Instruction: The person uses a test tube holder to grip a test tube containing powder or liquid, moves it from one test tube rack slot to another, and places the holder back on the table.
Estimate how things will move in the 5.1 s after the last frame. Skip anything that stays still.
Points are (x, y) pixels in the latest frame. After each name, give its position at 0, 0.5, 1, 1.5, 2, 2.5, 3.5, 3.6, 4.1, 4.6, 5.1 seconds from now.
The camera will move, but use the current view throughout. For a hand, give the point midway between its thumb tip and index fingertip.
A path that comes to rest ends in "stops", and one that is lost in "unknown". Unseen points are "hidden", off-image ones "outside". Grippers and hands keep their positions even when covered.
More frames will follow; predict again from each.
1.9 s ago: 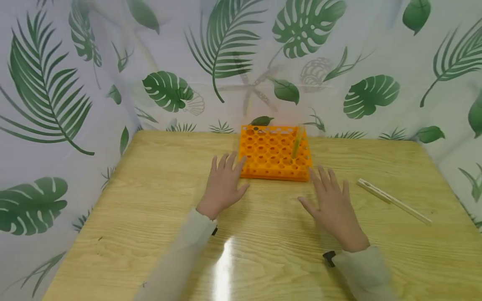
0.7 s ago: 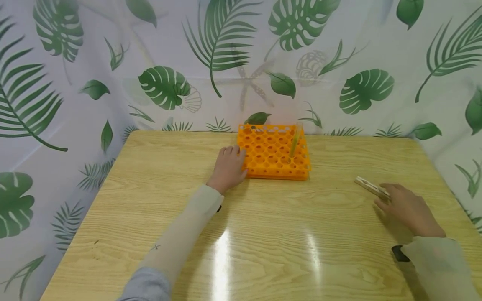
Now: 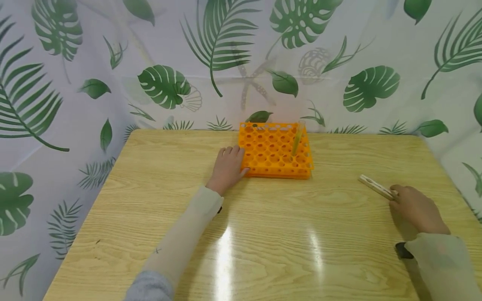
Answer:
wooden test tube holder: (388, 192) (387, 194) (386, 192) (388, 188) (384, 175) (382, 154) (384, 119) (382, 118) (374, 116) (369, 117) (354, 120)
right hand: (385, 193) (385, 194) (378, 196) (383, 192) (378, 177) (377, 160) (385, 134) (382, 132) (377, 133) (368, 127) (359, 134)

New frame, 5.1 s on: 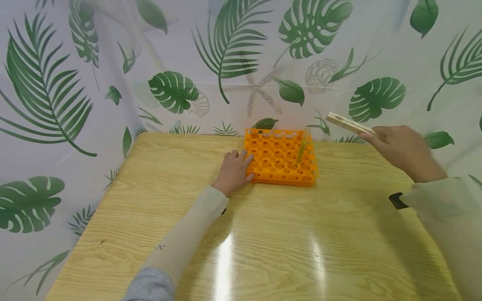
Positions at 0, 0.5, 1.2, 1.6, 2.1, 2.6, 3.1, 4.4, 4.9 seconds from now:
wooden test tube holder: (360, 129) (347, 127) (337, 127) (336, 128) (334, 128) (332, 128) (330, 131) (328, 136) (326, 139)
right hand: (365, 143) (356, 141) (346, 142) (342, 142) (341, 142) (339, 141) (337, 143) (334, 148) (332, 149)

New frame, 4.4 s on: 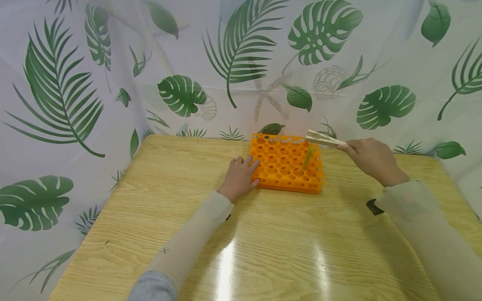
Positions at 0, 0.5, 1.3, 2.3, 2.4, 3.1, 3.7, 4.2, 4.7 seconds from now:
wooden test tube holder: (335, 142) (334, 144) (332, 148) (330, 151) (329, 151) (329, 152) (329, 154) (328, 156) (327, 158)
right hand: (342, 153) (340, 155) (338, 157) (334, 159) (334, 158) (336, 161) (335, 163) stops

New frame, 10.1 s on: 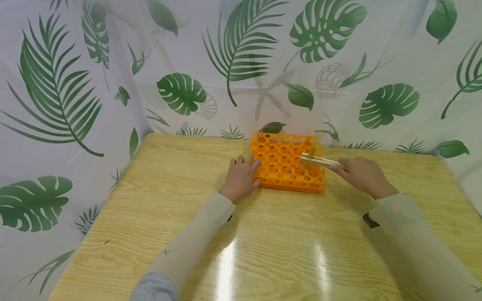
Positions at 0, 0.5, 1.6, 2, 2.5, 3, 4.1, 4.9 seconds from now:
wooden test tube holder: (328, 162) (329, 160) (331, 157) (332, 155) (332, 154) (330, 154) (326, 151) (319, 145)
glass test tube with yellow-green contents: (312, 153) (313, 151) (314, 148) (315, 147) (315, 145) (313, 144) (309, 142) (304, 135)
right hand: (336, 171) (337, 170) (340, 167) (343, 166) (341, 164) (339, 164) (331, 159) (329, 155)

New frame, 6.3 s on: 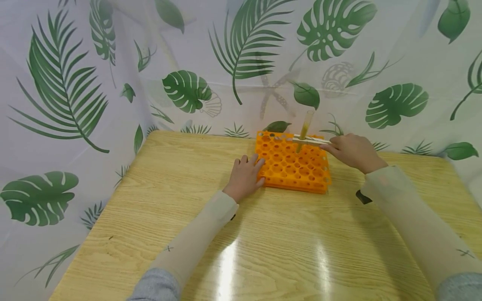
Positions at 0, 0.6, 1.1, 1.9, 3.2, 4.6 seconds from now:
wooden test tube holder: (320, 141) (318, 142) (318, 144) (318, 146) (316, 150) (316, 152)
glass test tube with yellow-green contents: (304, 132) (303, 132) (303, 134) (302, 137) (301, 141) (302, 143)

